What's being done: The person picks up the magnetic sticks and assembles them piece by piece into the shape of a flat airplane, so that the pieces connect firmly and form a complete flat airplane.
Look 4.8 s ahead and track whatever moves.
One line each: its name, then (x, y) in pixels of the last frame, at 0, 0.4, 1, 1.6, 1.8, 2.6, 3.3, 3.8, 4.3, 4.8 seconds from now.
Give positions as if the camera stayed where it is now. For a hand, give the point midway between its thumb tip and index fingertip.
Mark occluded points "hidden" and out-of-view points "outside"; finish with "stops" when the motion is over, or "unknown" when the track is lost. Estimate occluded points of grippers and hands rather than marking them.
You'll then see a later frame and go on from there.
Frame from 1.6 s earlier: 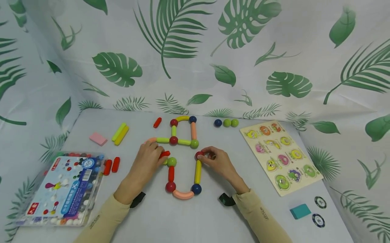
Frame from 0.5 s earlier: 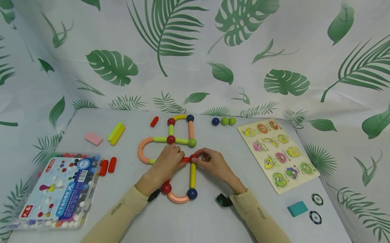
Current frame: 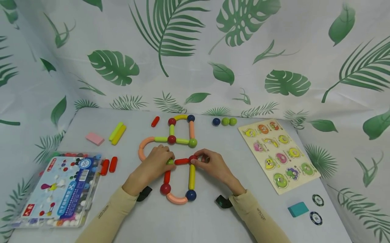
long yellow magnetic stick: (119, 134) (119, 134) (119, 134) (119, 134) (119, 134) (119, 134) (119, 134) (120, 135) (139, 133) (201, 154)
left hand: (182, 164) (183, 164) (183, 163) (182, 165) (182, 166) (179, 164) (134, 132) (126, 138) (147, 136) (204, 155)
right hand: (200, 159) (199, 161) (199, 161) (198, 162) (199, 161) (200, 142) (207, 143) (218, 149) (223, 149) (229, 150)

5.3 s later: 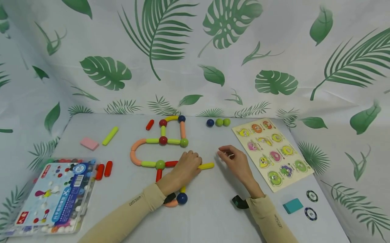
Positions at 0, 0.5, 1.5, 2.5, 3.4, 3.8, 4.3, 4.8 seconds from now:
long yellow magnetic stick: (204, 167) (203, 167) (201, 149) (197, 147) stops
long lime green magnetic stick: (110, 136) (110, 136) (110, 136) (108, 135) (177, 139) (205, 166) stops
left hand: (207, 168) (189, 155) (155, 156) (115, 140) (179, 144) (206, 167) (204, 168) (174, 161)
right hand: (225, 151) (222, 156) (214, 152) (212, 150) (222, 149) (230, 154) (224, 161) (217, 168)

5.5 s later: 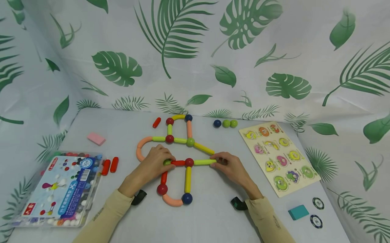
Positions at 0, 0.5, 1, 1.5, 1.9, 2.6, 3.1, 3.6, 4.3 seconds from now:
dark blue magnetic ball: (218, 124) (218, 124) (218, 124) (217, 124) (216, 126) (220, 155) (216, 156) stops
left hand: (182, 164) (182, 166) (182, 167) (182, 166) (182, 167) (182, 167) (182, 167) (197, 163) (199, 168)
right hand: (218, 162) (218, 161) (227, 144) (225, 123) (224, 125) (228, 154) stops

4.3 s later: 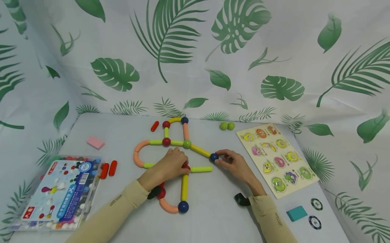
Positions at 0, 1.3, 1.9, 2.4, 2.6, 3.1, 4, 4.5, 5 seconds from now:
short red magnetic stick: (113, 168) (113, 168) (113, 168) (117, 165) (114, 163) (118, 164) (205, 177) (203, 180) (201, 180)
left hand: (195, 170) (201, 166) (183, 155) (125, 160) (122, 163) (125, 163) (211, 178) (208, 174) (175, 162)
right hand: (222, 158) (221, 157) (221, 158) (221, 157) (221, 157) (222, 157) (230, 156) (230, 156) (213, 176)

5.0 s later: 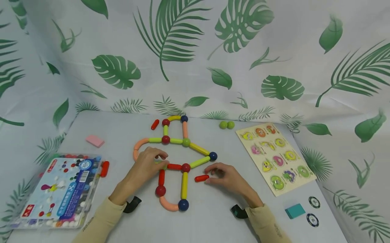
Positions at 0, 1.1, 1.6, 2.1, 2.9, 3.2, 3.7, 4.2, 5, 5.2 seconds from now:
short red magnetic stick: (202, 178) (225, 154) stops
short red magnetic stick: (105, 169) (105, 169) hidden hidden hidden hidden (120, 171) (135, 167) (214, 174) (213, 177)
left hand: (176, 160) (152, 154) (139, 152) (128, 157) (134, 159) (128, 163) (124, 167) (143, 170) (218, 175) (217, 179)
right hand: (213, 175) (233, 154) (231, 153) (231, 152) (231, 152) (231, 152) (231, 151) (233, 151) (240, 148) (239, 148)

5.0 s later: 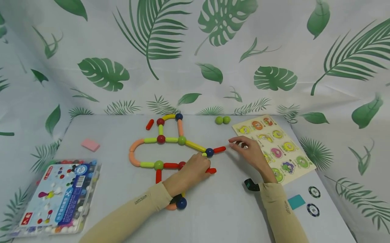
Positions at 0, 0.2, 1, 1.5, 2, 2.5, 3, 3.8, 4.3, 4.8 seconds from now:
short red magnetic stick: (210, 171) (210, 174) (208, 174) (207, 174) (219, 161) (219, 157) (215, 159) stops
left hand: (214, 172) (214, 175) (177, 158) (170, 162) (169, 162) (170, 164) (165, 165) stops
right hand: (236, 143) (235, 143) (223, 162) (216, 173) (227, 163) (226, 158) (222, 160) (236, 126) (234, 119) (234, 120)

